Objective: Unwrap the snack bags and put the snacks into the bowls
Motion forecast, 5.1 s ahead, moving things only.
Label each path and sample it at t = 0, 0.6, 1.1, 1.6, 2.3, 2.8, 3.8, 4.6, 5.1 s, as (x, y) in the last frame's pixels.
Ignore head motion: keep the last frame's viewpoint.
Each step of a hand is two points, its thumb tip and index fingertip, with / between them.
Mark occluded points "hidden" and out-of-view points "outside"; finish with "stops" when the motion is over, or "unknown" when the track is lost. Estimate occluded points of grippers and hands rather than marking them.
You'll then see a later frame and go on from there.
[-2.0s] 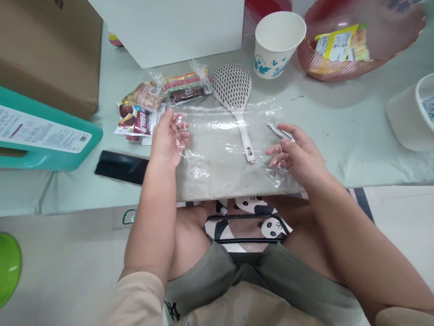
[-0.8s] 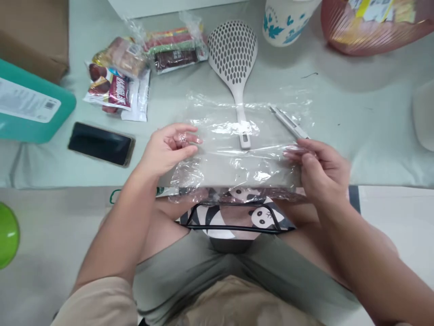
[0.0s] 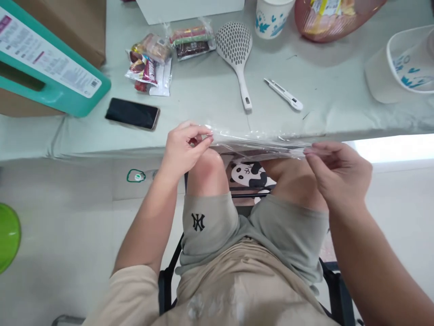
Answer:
clear plastic wrap sheet: (259, 147) (257, 175) (246, 164) (245, 165) (252, 176) (257, 169) (245, 174) (235, 164) (256, 209)
left hand: (211, 139)/(212, 137) (213, 133)/(207, 134) (211, 132)/(205, 135) (202, 133)/(194, 133) (205, 162)/(200, 163) (221, 165)/(216, 155) (212, 157)/(204, 143) (230, 130)/(223, 100) (242, 187)/(258, 178)
right hand: (305, 153)/(309, 146) (298, 180)/(304, 163) (285, 164)/(296, 167) (275, 165)/(280, 170) (284, 168)/(283, 168) (288, 177)/(291, 172) (286, 193)/(280, 185) (239, 214)/(235, 223) (257, 236)/(244, 250)

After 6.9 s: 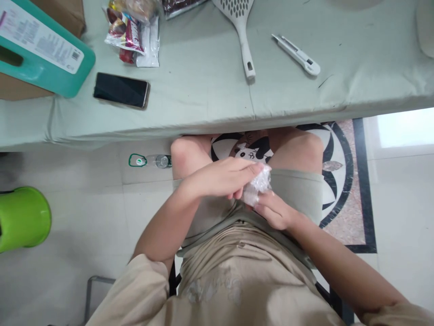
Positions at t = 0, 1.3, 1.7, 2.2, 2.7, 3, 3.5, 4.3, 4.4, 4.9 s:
clear plastic wrap sheet: (258, 185) (258, 184) (259, 182) (252, 190) (253, 183) (248, 187) (233, 172) (241, 159) (247, 153) (279, 95)
left hand: (265, 167)/(263, 180) (260, 201)/(258, 203) (266, 188)/(272, 189) (262, 197)/(261, 191) (261, 188)/(257, 183) (261, 201)/(260, 183) (240, 180)/(241, 167) (251, 160)/(247, 157) (259, 157)/(254, 153) (293, 92)/(284, 95)
right hand: (252, 209)/(237, 211) (263, 186)/(251, 175) (256, 198)/(256, 211) (254, 198)/(255, 215) (250, 193)/(246, 206) (250, 196)/(251, 207) (254, 188)/(242, 179) (243, 170)/(245, 162) (250, 165)/(251, 159) (274, 102)/(278, 109)

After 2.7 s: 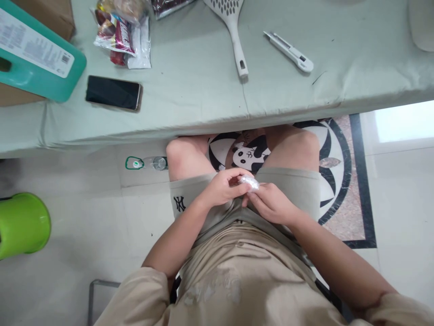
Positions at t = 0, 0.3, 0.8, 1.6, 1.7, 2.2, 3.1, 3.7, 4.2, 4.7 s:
clear plastic wrap sheet: (249, 183) (245, 187) (228, 173) (236, 159) (241, 153) (271, 94) hidden hidden hidden hidden
bunch of red, brown and yellow snack packets: (171, 6) (171, 6) (171, 6) (171, 6) (171, 6) (171, 6) (171, 6) (171, 6) (166, 2) (205, 14)
clear plastic snack wrapping: (171, 6) (171, 6) (171, 6) (171, 6) (171, 6) (171, 6) (171, 6) (171, 6) outside (206, 13)
left hand: (256, 188)/(253, 183) (257, 201)/(256, 183) (236, 181)/(236, 167) (245, 161)/(242, 157) (252, 157)/(249, 153) (285, 90)/(276, 94) outside/(203, 3) (143, 1)/(159, 8) (135, 5)/(145, 9) (206, 9)/(204, 1)
right hand: (247, 193)/(243, 206) (247, 196)/(248, 207) (251, 188)/(239, 179) (238, 171)/(240, 162) (245, 165)/(246, 158) (267, 101)/(271, 108) unknown

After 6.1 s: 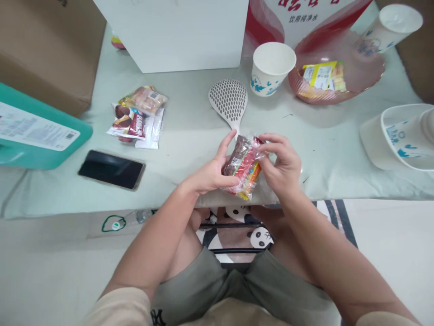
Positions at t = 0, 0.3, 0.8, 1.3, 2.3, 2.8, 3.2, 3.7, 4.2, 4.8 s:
bunch of red, brown and yellow snack packets: (243, 168) (240, 166) (224, 151) (218, 144) (231, 143) (229, 141) (224, 141) (217, 134) (206, 132) (206, 129)
clear plastic snack wrapping: (243, 166) (240, 164) (224, 149) (218, 141) (230, 140) (229, 138) (224, 137) (217, 132) (206, 131) (206, 129)
white utility knife: (282, 156) (282, 156) (282, 156) (272, 160) (253, 166) (250, 167) (245, 171) (240, 178) (229, 186) (283, 139)
left hand: (245, 181)/(235, 130) (237, 183)/(250, 149) (224, 167)/(230, 146) (217, 161)/(224, 143) (230, 161)/(234, 147) (230, 161)/(236, 147) (228, 158)/(232, 143) (219, 153)/(223, 140) (207, 146)/(208, 133) (205, 145)/(205, 130)
right hand: (258, 153)/(253, 154) (248, 158)/(238, 154) (278, 148)/(281, 135) (268, 151)/(268, 156) (245, 161)/(241, 160) (243, 159)/(240, 162) (238, 164)/(237, 167) (231, 173)/(231, 175) (220, 183)/(223, 186) (278, 150)/(276, 143)

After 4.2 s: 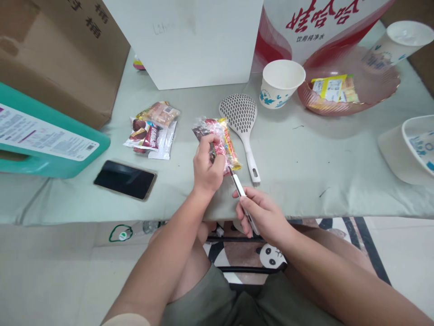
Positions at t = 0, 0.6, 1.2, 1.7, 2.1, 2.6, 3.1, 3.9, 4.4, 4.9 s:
bunch of red, brown and yellow snack packets: (218, 143) (219, 141) (242, 150) (235, 151) (255, 182) (254, 163) (244, 163) (246, 167) (235, 162) (242, 162)
clear plastic snack wrapping: (218, 142) (218, 140) (242, 153) (235, 158) (249, 185) (254, 163) (245, 155) (248, 159) (254, 161) (246, 161)
white utility knife: (243, 199) (298, 150) (313, 167) stops
left hand: (218, 157)/(220, 144) (217, 156)/(217, 141) (242, 157)/(227, 128) (237, 152)/(219, 127) (251, 197)/(255, 151) (248, 160)/(242, 140) (242, 153)/(245, 142) (247, 157)/(243, 142) (223, 141)/(248, 147) (229, 139)/(251, 147)
right hand: (233, 196)/(235, 198) (292, 161)/(289, 154) (248, 180)/(246, 175) (250, 196)/(247, 195) (280, 151)/(277, 160) (281, 152)/(281, 150) (249, 172)/(253, 164) (261, 173)/(265, 183) (291, 154)/(297, 162) (255, 173)/(257, 164)

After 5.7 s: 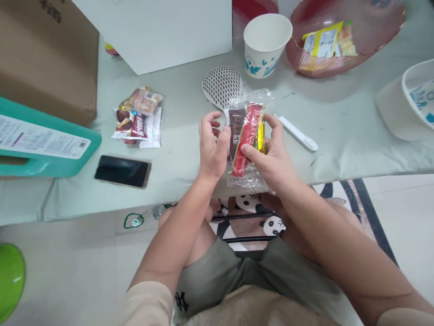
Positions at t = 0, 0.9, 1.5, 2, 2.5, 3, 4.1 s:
bunch of red, brown and yellow snack packets: (246, 138) (251, 144) (247, 149) (258, 144) (275, 124) (269, 127) (285, 118)
clear plastic snack wrapping: (248, 139) (249, 146) (246, 151) (233, 146) (240, 129) (227, 132) (238, 131)
left hand: (227, 124)/(227, 115) (245, 128)/(238, 147) (248, 133)/(232, 152) (210, 125)/(200, 147) (214, 117)/(215, 147) (233, 150)/(223, 161) (237, 158)/(219, 162)
right hand: (239, 146)/(257, 113) (238, 150)/(253, 122) (245, 139)/(250, 129) (261, 133)/(262, 120) (284, 124)/(292, 104) (281, 123)/(285, 107) (286, 121)/(296, 111)

